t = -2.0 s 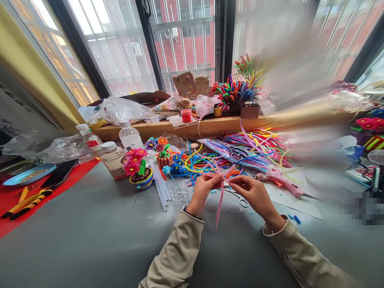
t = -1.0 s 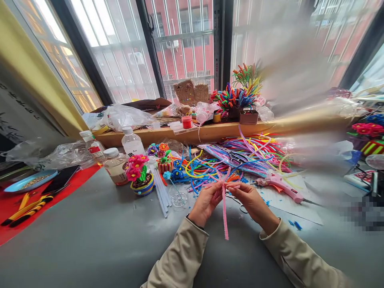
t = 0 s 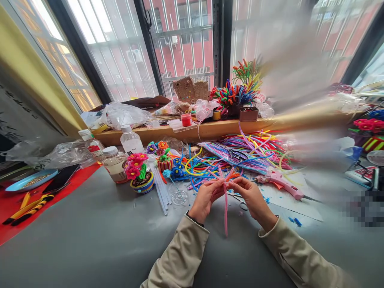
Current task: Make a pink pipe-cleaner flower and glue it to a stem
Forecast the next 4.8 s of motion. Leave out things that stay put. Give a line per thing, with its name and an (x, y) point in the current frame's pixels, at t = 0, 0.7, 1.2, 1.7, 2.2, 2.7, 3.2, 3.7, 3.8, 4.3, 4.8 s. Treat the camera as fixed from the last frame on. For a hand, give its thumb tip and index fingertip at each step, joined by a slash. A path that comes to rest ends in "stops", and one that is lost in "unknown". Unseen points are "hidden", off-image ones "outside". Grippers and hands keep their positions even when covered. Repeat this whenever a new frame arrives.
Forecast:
left hand: (224, 180)/(226, 181) (222, 180)/(225, 180) (224, 181)/(225, 181) (224, 181)/(226, 181) (228, 183)/(229, 184) (230, 185)/(230, 185) (224, 181)/(227, 183) (227, 183)/(230, 184) stops

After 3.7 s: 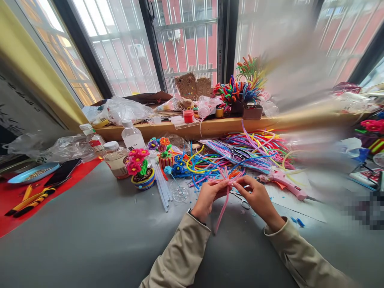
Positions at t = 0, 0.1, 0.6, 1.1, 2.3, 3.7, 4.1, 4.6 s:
right hand: (235, 184)/(235, 187) (234, 184)/(234, 188) (240, 183)/(232, 180) (236, 189)/(229, 184) (237, 190)/(230, 186) (232, 184)/(230, 186) (239, 182)/(235, 179) (236, 185)/(233, 183)

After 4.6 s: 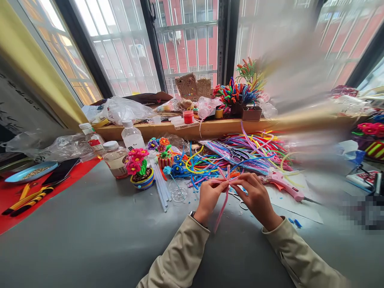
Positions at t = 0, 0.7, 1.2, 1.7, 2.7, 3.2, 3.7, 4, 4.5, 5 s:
left hand: (231, 181)/(231, 182) (226, 178)/(228, 179) (230, 182)/(233, 182) (232, 185)/(235, 183) (229, 184)/(233, 184) (232, 186)/(234, 186) (231, 185)/(233, 185) (229, 187)/(232, 187) (231, 187)/(232, 188) (234, 190)/(237, 189)
right hand: (235, 186)/(232, 184) (234, 183)/(232, 184) (236, 182)/(233, 180) (240, 178)/(238, 172) (239, 188)/(229, 184) (238, 183)/(237, 186) (243, 187)/(235, 181) (243, 190)/(233, 186) (239, 190)/(234, 188) (236, 186)/(234, 190)

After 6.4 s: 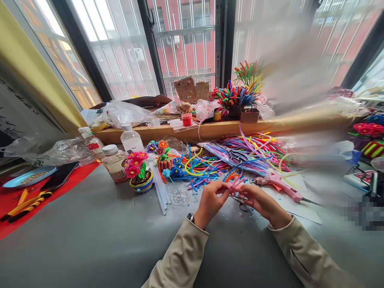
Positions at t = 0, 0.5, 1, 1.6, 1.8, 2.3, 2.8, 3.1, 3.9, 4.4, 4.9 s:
pink pipe-cleaner flower: (234, 187) (231, 189) (231, 185) (232, 186) (231, 183) (228, 183) (226, 183) stops
left hand: (232, 189)/(234, 190) (231, 187)/(232, 191) (230, 185)/(231, 187) (232, 186)/(233, 190) (222, 182)/(221, 178) (230, 185)/(229, 184) (226, 183)/(226, 184) stops
right hand: (237, 187)/(235, 191) (235, 188)/(233, 192) (234, 184)/(230, 189) (235, 187)/(230, 189) (236, 183)/(233, 184) (232, 185)/(229, 185) (234, 183)/(232, 183) (234, 183)/(233, 182) (235, 186)/(230, 184) (233, 190)/(226, 187) (234, 185)/(232, 185)

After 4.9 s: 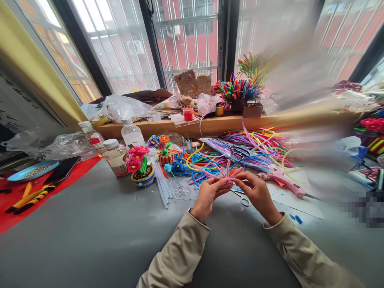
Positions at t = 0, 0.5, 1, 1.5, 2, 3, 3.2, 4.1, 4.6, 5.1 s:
right hand: (236, 180)/(234, 180) (233, 182)/(232, 183) (237, 179)/(239, 187) (236, 179)/(235, 181) (241, 179)/(236, 175) (238, 186)/(234, 183) (237, 186)/(233, 183) (234, 185)/(230, 183) stops

